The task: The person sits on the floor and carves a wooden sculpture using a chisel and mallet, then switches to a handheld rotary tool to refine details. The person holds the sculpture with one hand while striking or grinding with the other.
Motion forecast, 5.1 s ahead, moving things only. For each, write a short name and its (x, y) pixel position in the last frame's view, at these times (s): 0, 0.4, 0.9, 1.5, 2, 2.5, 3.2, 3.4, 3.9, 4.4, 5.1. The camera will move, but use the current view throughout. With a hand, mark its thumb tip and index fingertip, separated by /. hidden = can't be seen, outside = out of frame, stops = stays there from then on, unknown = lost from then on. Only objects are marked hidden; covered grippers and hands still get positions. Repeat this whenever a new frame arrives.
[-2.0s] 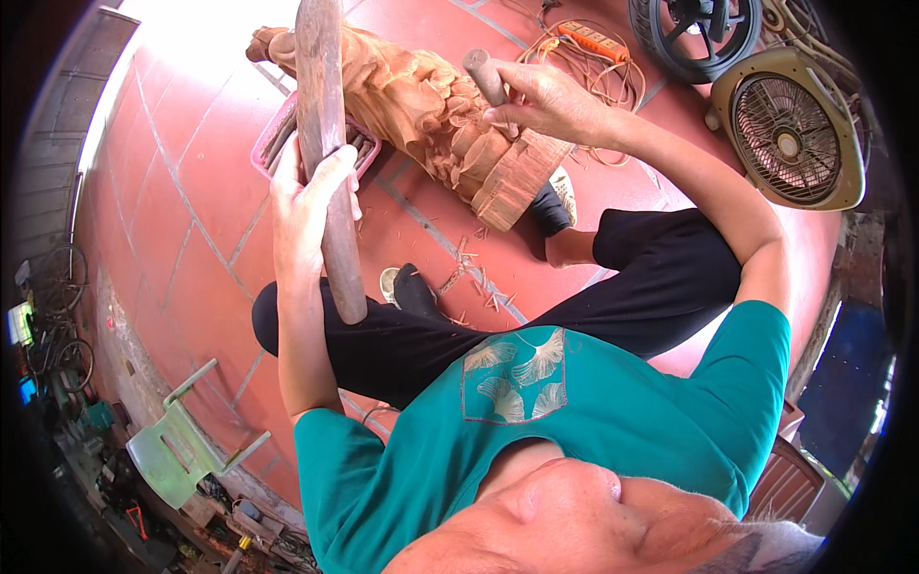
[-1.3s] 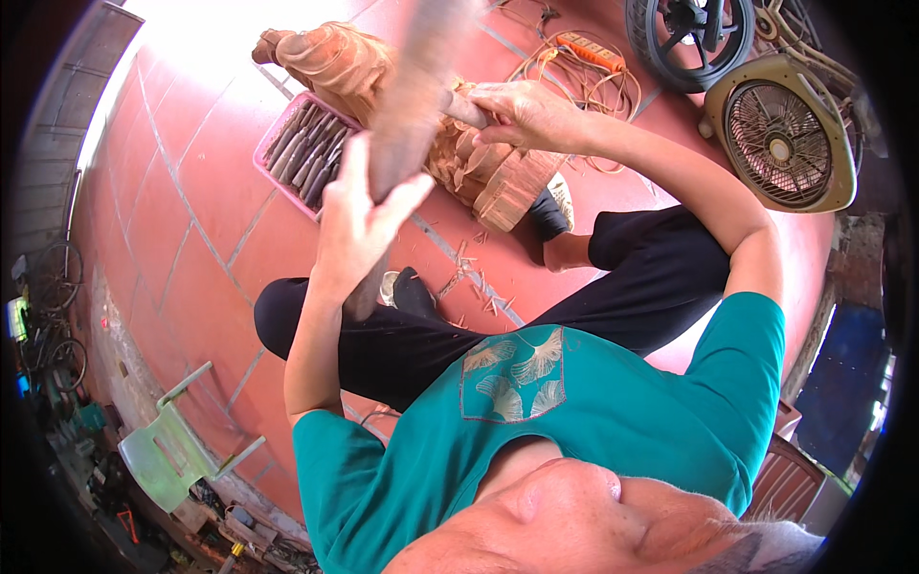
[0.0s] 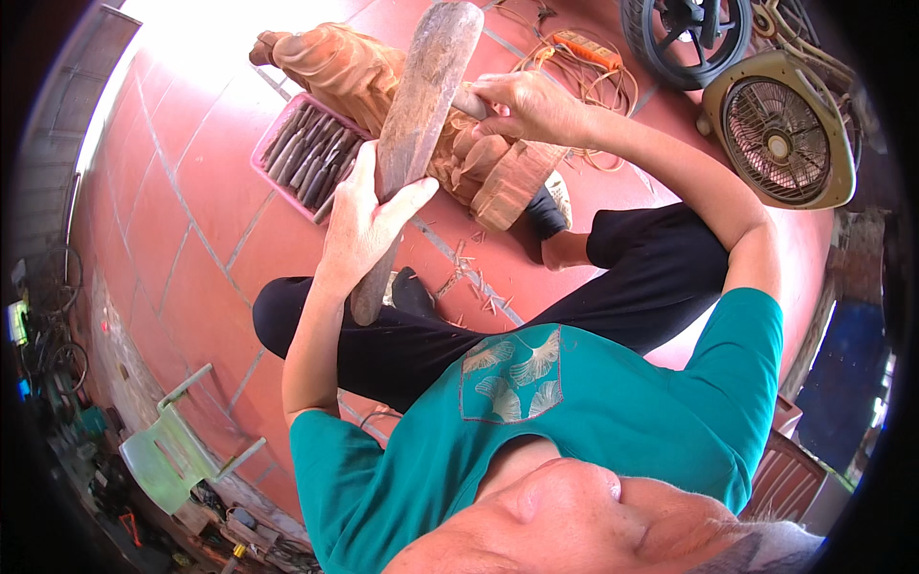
long flat wooden mallet: (409, 148) (403, 139) (390, 134) (407, 144) (403, 141) (400, 135) (419, 139) (398, 124) (397, 135) (408, 128) (390, 118)
wooden-handled carving chisel: (480, 106) (475, 106) (499, 75) (486, 97) (486, 90) (507, 69) (494, 91) (491, 88) (515, 66) (511, 73) (506, 79)
left hand: (427, 178)/(399, 144) (421, 175)/(387, 145) (416, 169)/(393, 142) (427, 176)/(398, 142) (430, 169)/(407, 146) (427, 161)/(406, 138) (434, 171)/(402, 141) (424, 163)/(394, 136) (423, 163)/(400, 138) (432, 162)/(406, 131) (424, 153)/(393, 122)
right hand: (478, 135)/(485, 105) (478, 132)/(485, 104) (492, 103)/(507, 82) (486, 125)/(491, 97) (485, 120)/(485, 91) (497, 87)/(511, 73) (488, 115)/(493, 87) (489, 115)/(497, 89) (500, 86)/(512, 72) (502, 95)/(518, 80) (500, 104)/(510, 81)

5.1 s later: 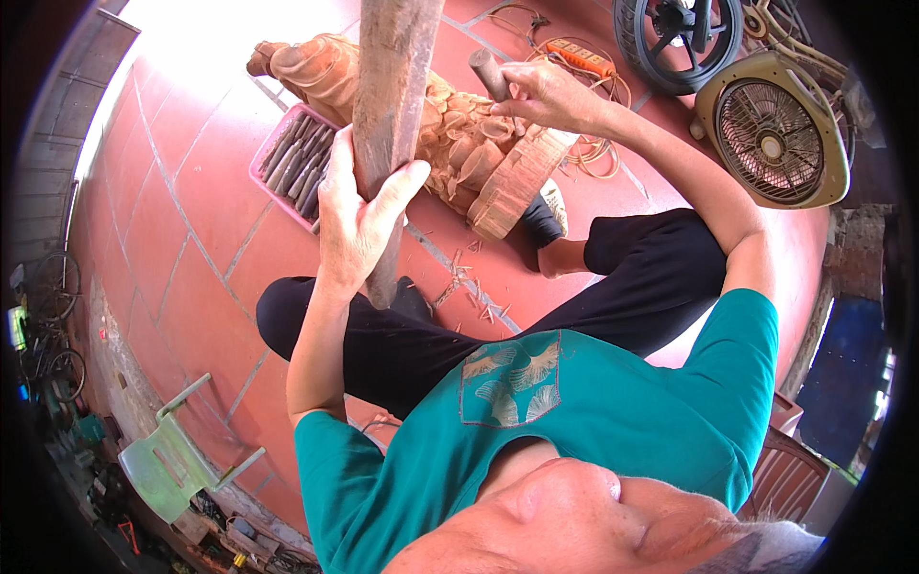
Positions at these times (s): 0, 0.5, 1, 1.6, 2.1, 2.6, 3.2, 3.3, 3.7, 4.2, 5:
long flat wooden mallet: (386, 129) (387, 127) (392, 147) (391, 151) (397, 153) (401, 155) (407, 159) stops
wooden-handled carving chisel: (500, 89) (494, 90) (526, 70) (512, 83) (521, 89) (520, 97) (524, 103) (525, 103) (525, 105) (524, 101) (529, 112)
left hand: (420, 164)/(390, 133) (429, 161)/(397, 138) (420, 170)/(398, 151) (420, 175)/(399, 154) (423, 179)/(401, 149) (429, 181)/(404, 153) (435, 187)/(405, 153) (435, 187)/(405, 154) (434, 186)/(405, 156) (427, 187)/(401, 155) (435, 191)/(405, 153)
right hand: (494, 114)/(503, 91) (493, 113)/(497, 92) (506, 80)/(518, 74) (494, 99)/(499, 85) (505, 106)/(512, 88) (504, 119)/(511, 108) (506, 123)/(515, 116) (508, 124)/(518, 119) (510, 125)/(516, 116) (511, 119)/(515, 111) (510, 132)/(514, 118)

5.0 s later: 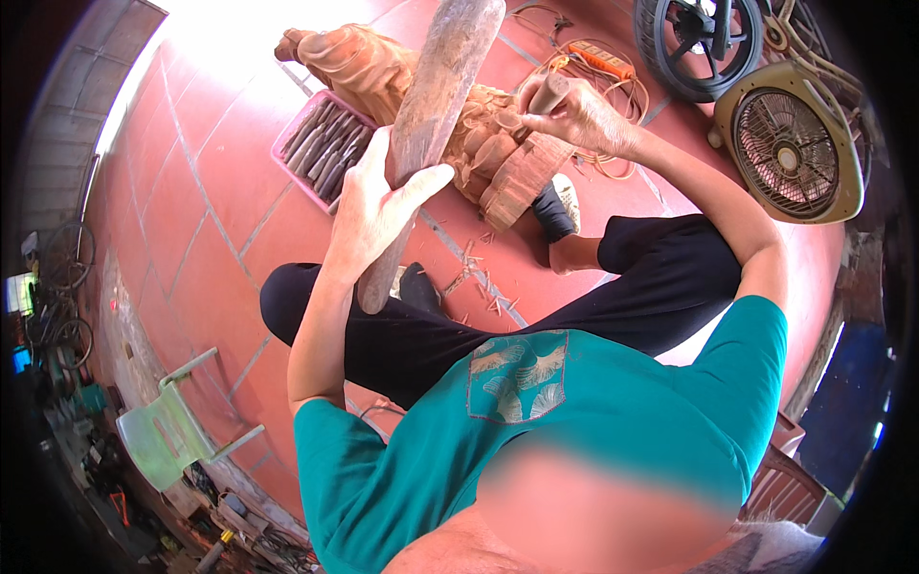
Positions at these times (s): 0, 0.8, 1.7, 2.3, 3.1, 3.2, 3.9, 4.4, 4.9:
long flat wooden mallet: (418, 141) (409, 144) (415, 139) (437, 98) (455, 112) (441, 114) (394, 124) (433, 119) (424, 125)
wooden-handled carving chisel: (541, 103) (530, 86) (539, 85) (536, 84) (536, 90) (541, 83) (537, 86) (531, 91) (549, 83)
left hand: (445, 169)/(419, 134) (437, 167)/(408, 137) (445, 164)/(417, 134) (518, 54)/outside (514, 103)/(482, 27) (498, 95)/(470, 16) (485, 68)/outside (482, 108)/(458, 25) (465, 110)/(437, 33)
right hand: (523, 121)/(527, 109) (520, 104)/(510, 78) (530, 99)/(518, 77) (526, 99)/(516, 85) (523, 93)/(519, 88) (531, 85)/(527, 86) (525, 99)/(517, 88) (518, 106)/(512, 94) (538, 82)/(530, 79)

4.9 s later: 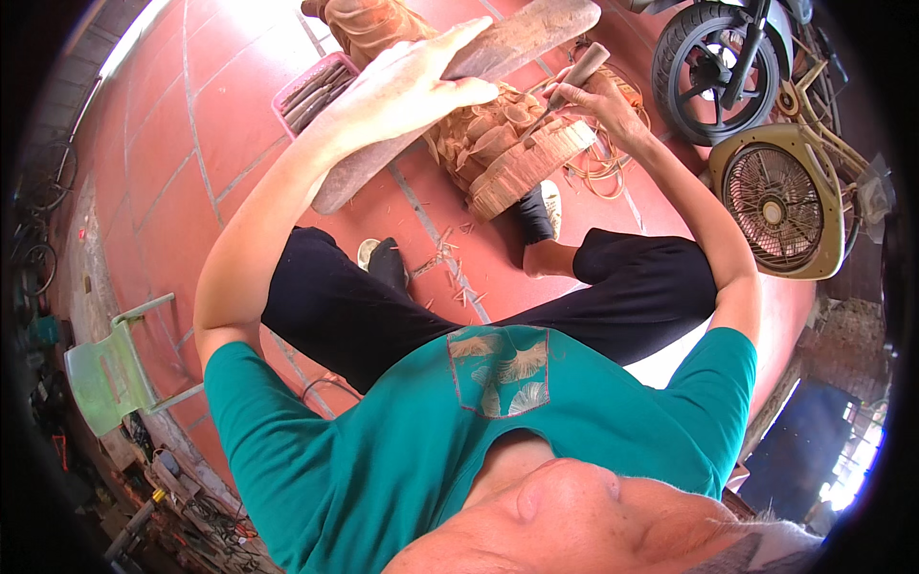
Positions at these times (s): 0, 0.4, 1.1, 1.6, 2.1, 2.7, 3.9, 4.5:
long flat wooden mallet: (445, 93) (400, 87) (428, 88) (402, 114) (390, 118) (395, 110) (384, 128) (366, 120)
wooden-handled carving chisel: (566, 89) (537, 90) (528, 95) (550, 85) (519, 92) (510, 101) (527, 88) (485, 116)
left hand: (489, 88)/(481, 13) (479, 47)/outside (492, 85)/outside (449, 109)/(421, 39) (422, 112)/(390, 25) (428, 132)/(386, 38) (421, 142)/(386, 62) (400, 126)/(361, 55)
right hand: (555, 86)/(547, 82) (525, 103)/(522, 89) (513, 111)/(517, 99) (536, 91)/(531, 80) (505, 111)/(516, 97) (494, 124)/(514, 105) (511, 101)/(514, 93) (480, 140)/(479, 104)

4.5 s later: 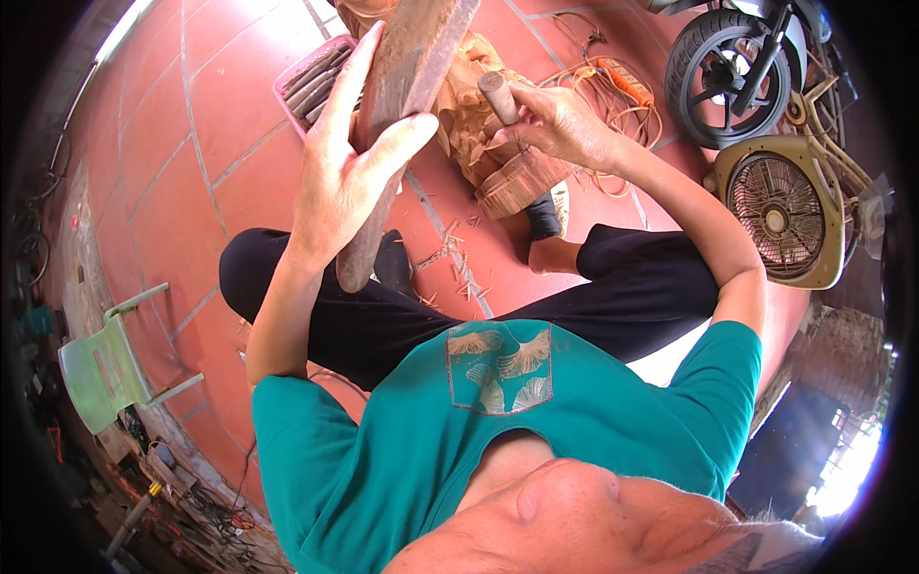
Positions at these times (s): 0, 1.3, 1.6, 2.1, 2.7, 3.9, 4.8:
long flat wooden mallet: (391, 112) (275, 128) (277, 121) (317, 172) (391, 197) (345, 181) (394, 188)
wooden-handled carving chisel: (507, 112) (517, 109) (506, 110) (464, 139) (457, 136) (506, 76) (464, 127)
left hand: (429, 122)/(386, 40) (285, 95)/(282, 62) (290, 86)/(279, 52) (356, 180)/(299, 131) (402, 215)/(356, 156) (381, 210)/(328, 161) (418, 211)/(365, 154)
right hand: (501, 136)/(501, 99) (509, 132)/(522, 114) (498, 134)/(515, 114) (471, 162)/(475, 137) (460, 158)/(466, 134) (490, 98)/(506, 89) (468, 150)/(477, 127)

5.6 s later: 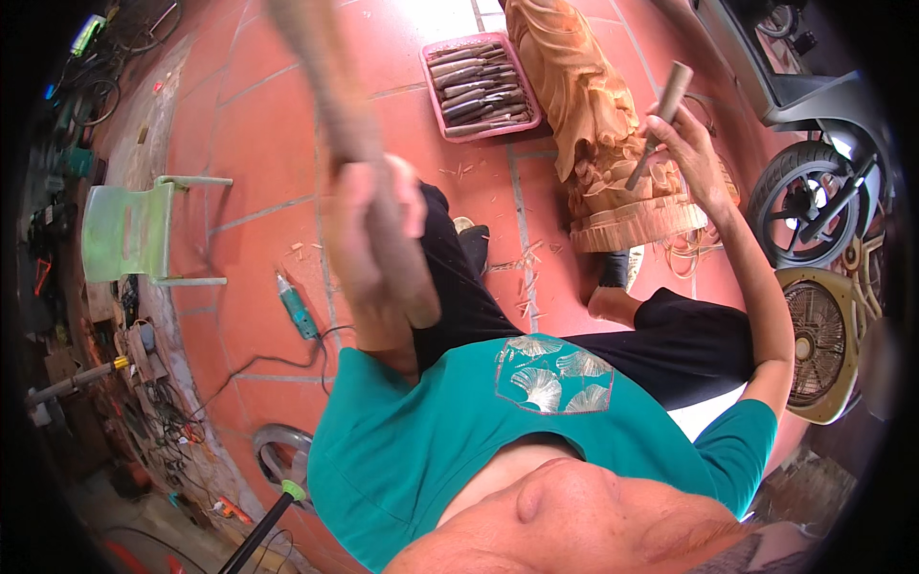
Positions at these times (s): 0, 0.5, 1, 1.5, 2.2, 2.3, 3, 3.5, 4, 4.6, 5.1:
long flat wooden mallet: (362, 158) (354, 153) (428, 176) (463, 156) stops
wooden-handled carving chisel: (659, 123) (525, 136) (502, 173) stops
carved wooden statue: (596, 108) (596, 108) (596, 108) (596, 108) (596, 108) (596, 108) (596, 108) (596, 108) (596, 108) (617, 112) (613, 114)
left hand: (349, 167)/(388, 154) (364, 176)/(337, 153) (423, 227)/(410, 203) (459, 148)/(463, 124) (463, 120)/(464, 108) (469, 122)/(472, 114) (484, 127)/(480, 126) (488, 109)/(486, 106) (475, 93)/(472, 90) (547, 41)/(558, 36) (562, 38)/(562, 33)
right hand: (649, 118)/(645, 114) (510, 141)/(516, 141) (489, 185)/(499, 185) (482, 189)/(490, 175) (487, 204)/(489, 194) (487, 205)/(489, 195) (479, 206)/(479, 197) (487, 160)/(483, 147) (645, 140)/(654, 128) (612, 148)/(632, 138) (609, 148)/(627, 139)

